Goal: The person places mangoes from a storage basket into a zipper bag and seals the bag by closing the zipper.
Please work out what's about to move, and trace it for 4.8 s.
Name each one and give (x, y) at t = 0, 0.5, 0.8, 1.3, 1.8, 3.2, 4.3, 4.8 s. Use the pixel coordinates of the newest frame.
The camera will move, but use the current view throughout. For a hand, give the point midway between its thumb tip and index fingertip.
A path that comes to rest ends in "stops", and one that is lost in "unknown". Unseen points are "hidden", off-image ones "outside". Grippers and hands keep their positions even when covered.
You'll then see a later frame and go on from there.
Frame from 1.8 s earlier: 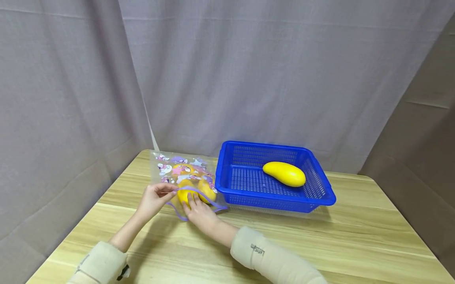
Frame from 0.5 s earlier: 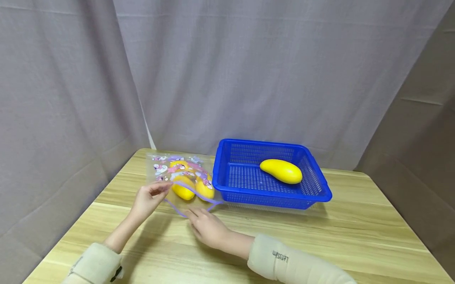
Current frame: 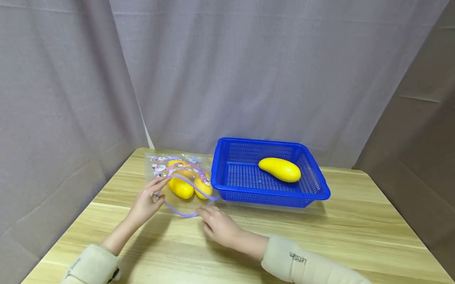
right hand: (207, 215) (216, 207) (224, 199) (240, 192) (265, 180) (291, 170) (292, 168) (295, 163)

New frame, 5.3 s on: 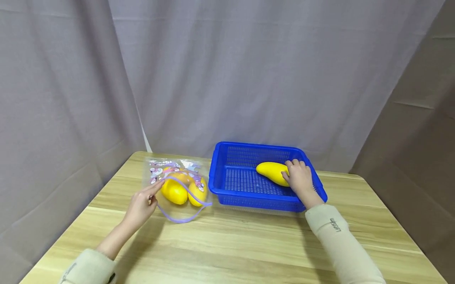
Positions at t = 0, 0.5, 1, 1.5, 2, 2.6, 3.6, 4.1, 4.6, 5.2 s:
right hand: (291, 167) (290, 170) (289, 171) (289, 172) (290, 174) (288, 175) (285, 176) (284, 173) stops

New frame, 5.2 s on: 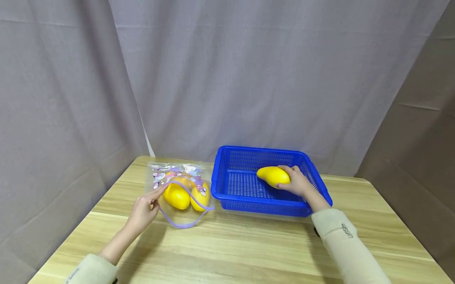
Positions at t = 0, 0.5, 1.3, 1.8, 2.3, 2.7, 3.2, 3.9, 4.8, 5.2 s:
long yellow mango: (274, 177) (273, 176) (270, 176) (267, 175) (264, 175) (263, 177) (263, 177) (260, 177) (258, 180) (255, 182)
right hand: (285, 175) (284, 175) (282, 175) (280, 174) (277, 175) (276, 177) (276, 177) (274, 178) (272, 181) (270, 184)

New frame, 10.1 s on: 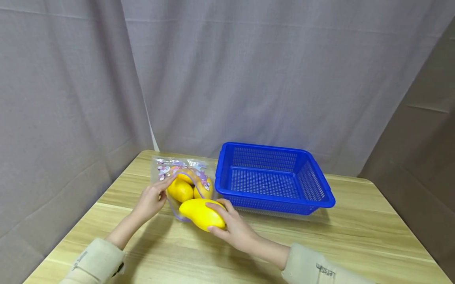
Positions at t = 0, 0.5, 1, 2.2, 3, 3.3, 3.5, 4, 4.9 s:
long yellow mango: (203, 215) (202, 217) (200, 219) (196, 223) (193, 220) (190, 219) (189, 217) (187, 212) (185, 204)
right hand: (214, 215) (212, 217) (208, 221) (206, 226) (200, 224) (195, 228) (190, 227) (186, 220) (192, 213)

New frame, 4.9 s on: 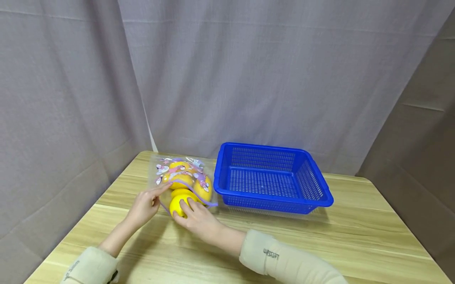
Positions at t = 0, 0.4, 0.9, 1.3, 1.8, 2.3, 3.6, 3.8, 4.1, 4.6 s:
long yellow mango: (183, 204) (182, 201) (181, 198) (181, 197) (179, 195) (178, 191) stops
left hand: (173, 191) (171, 191) (171, 190) (172, 190) (170, 192) (168, 193) (165, 198) (164, 198) (165, 199) (157, 205)
right hand: (191, 214) (188, 209) (187, 207) (187, 207) (186, 205) (187, 203) (184, 215) (181, 217) (179, 218) (177, 220)

